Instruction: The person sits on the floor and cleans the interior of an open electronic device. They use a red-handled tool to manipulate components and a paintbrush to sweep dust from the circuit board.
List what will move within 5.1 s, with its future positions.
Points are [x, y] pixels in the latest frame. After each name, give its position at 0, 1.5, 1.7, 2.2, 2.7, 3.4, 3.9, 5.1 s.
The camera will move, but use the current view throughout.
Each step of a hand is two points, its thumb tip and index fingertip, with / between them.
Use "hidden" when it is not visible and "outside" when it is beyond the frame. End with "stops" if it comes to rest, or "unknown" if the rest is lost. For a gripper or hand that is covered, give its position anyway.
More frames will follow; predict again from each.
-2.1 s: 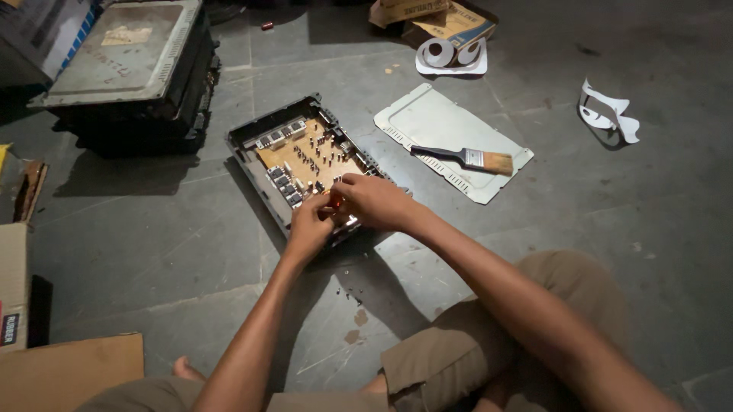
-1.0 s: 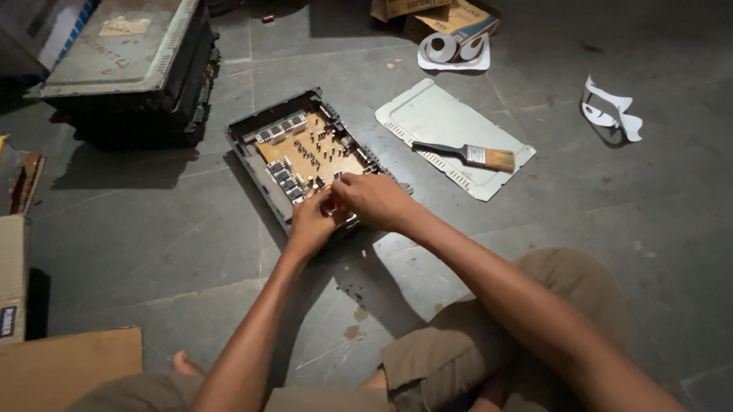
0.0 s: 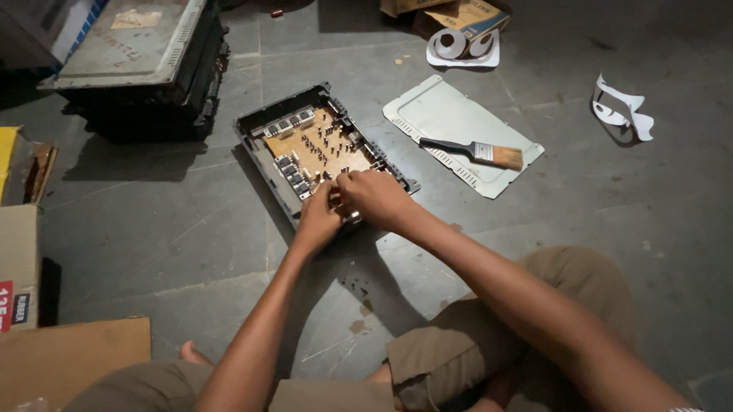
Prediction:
red-handled screwdriver: [341, 199] [374, 166] [377, 164] [361, 161] [359, 167] [358, 172] [356, 182] [356, 170]
left hand: [349, 207]/[342, 191] [344, 271]/[346, 262] [348, 265]/[353, 260] [339, 193]/[334, 191] [338, 188]/[337, 183] [342, 192]/[333, 190] [335, 202]/[335, 198] [334, 183]/[340, 187]
right hand: [345, 203]/[347, 190] [383, 167]/[381, 150] [382, 167]/[383, 149] [364, 164]/[361, 147] [361, 167]/[353, 155] [361, 173]/[351, 161] [365, 181]/[349, 170] [363, 166]/[353, 158]

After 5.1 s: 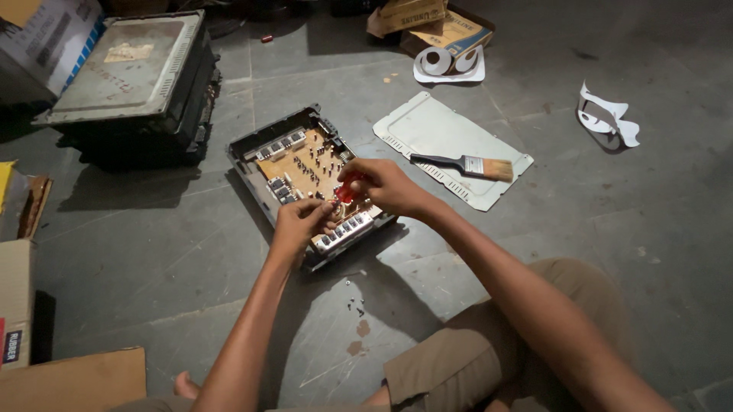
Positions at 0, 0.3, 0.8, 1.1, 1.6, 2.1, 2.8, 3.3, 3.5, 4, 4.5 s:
left hand: [327, 204]/[333, 208] [327, 205]/[332, 209] [326, 202]/[334, 211] [324, 202]/[334, 209] [310, 193]/[324, 205] [286, 188]/[321, 200] [288, 192]/[314, 201] [292, 191]/[313, 200] [295, 191]/[310, 199] [320, 199]/[324, 204] [328, 200]/[333, 206]
right hand: [355, 187]/[344, 180] [356, 184]/[345, 175] [351, 187]/[343, 177] [349, 194]/[344, 183] [343, 203]/[326, 194] [360, 197]/[349, 196] [374, 211]/[360, 210] [366, 213]/[369, 210] [368, 217]/[349, 210] [351, 205]/[357, 195] [361, 208]/[358, 201]

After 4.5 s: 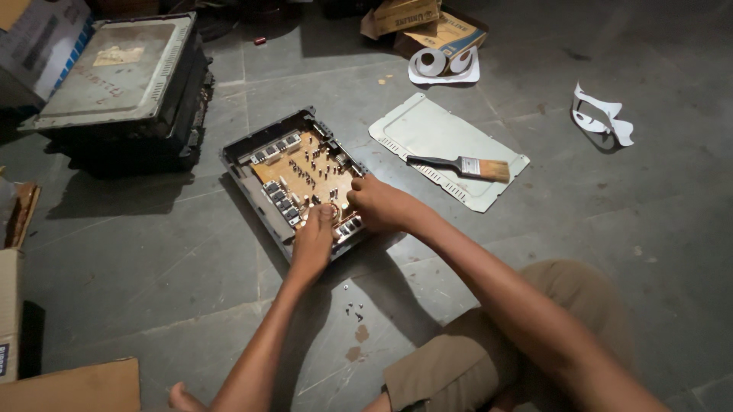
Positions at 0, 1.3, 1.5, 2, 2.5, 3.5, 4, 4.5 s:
right hand: [359, 213]/[356, 207] [353, 219]/[351, 200] [348, 212]/[355, 198] [353, 213]/[359, 196] [354, 219]/[347, 200] [356, 208]/[356, 191] [354, 215]/[352, 197] [366, 219]/[355, 202]

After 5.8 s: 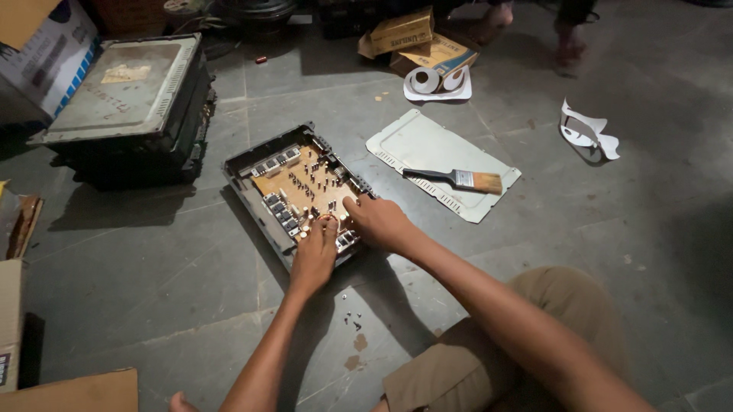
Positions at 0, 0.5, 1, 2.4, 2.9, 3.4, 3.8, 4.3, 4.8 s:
right hand: [349, 226]/[352, 208] [360, 233]/[349, 214] [358, 231]/[349, 212] [361, 224]/[361, 217] [354, 225]/[362, 216] [354, 224]/[356, 216] [370, 237]/[357, 224] [360, 228]/[361, 222] [367, 230]/[358, 218]

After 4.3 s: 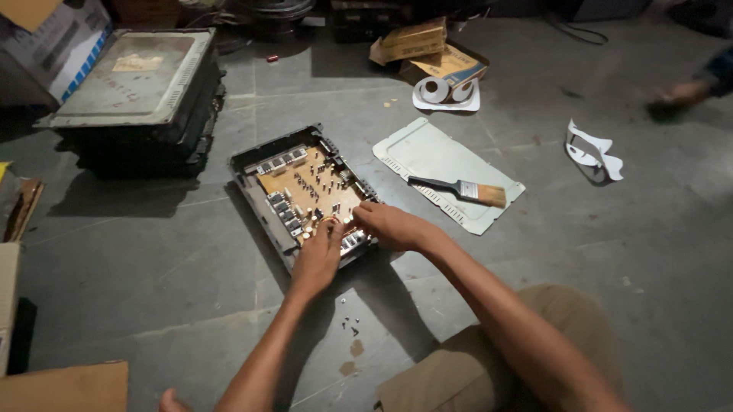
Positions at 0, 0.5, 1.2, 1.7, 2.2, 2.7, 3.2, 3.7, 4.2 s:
red-handled screwdriver: [352, 224] hidden hidden [356, 223] hidden hidden hidden hidden [343, 238]
left hand: [338, 225]/[334, 228] [338, 225]/[334, 228] [336, 226]/[333, 227] [337, 226]/[333, 227] [337, 227]/[334, 228] [338, 227]/[332, 230] [338, 227]/[332, 230] [337, 228]/[331, 232] [350, 252]/[337, 225]
right hand: [363, 231]/[365, 224] [370, 233]/[362, 220] [365, 227]/[363, 220] [369, 234]/[366, 223] [352, 234]/[361, 221] [360, 230]/[367, 219] [361, 226]/[368, 219] [361, 232]/[360, 221] [339, 223]/[345, 219]

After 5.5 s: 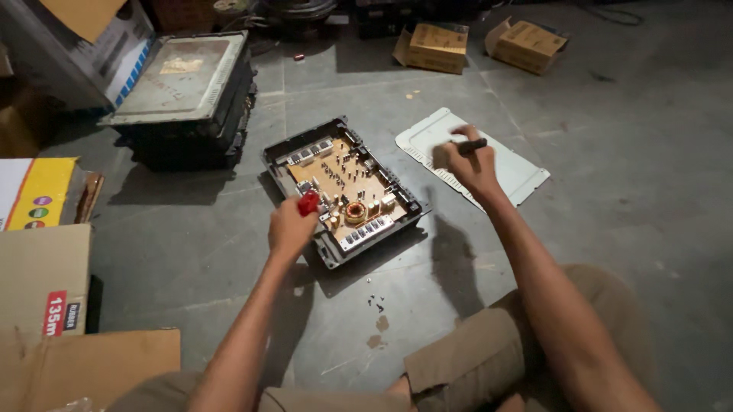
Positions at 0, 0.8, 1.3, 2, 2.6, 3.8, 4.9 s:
red-handled screwdriver: [308, 204] [294, 227] [291, 225] [291, 225] [289, 225] [289, 223] [296, 219]
black-handled paintbrush: [457, 152] [313, 184] [306, 188] [308, 186] [318, 184] [325, 208] [343, 215]
left hand: [317, 205]/[305, 205] [311, 241]/[299, 243] [312, 235]/[295, 237] [312, 233]/[303, 238] [311, 233]/[302, 237] [309, 235]/[297, 241] [310, 231]/[295, 242]
right hand: [452, 149]/[455, 138] [307, 194]/[308, 191] [309, 202]/[308, 199] [299, 195]/[293, 186] [309, 186]/[308, 177] [319, 215]/[308, 206] [341, 225]/[342, 221]

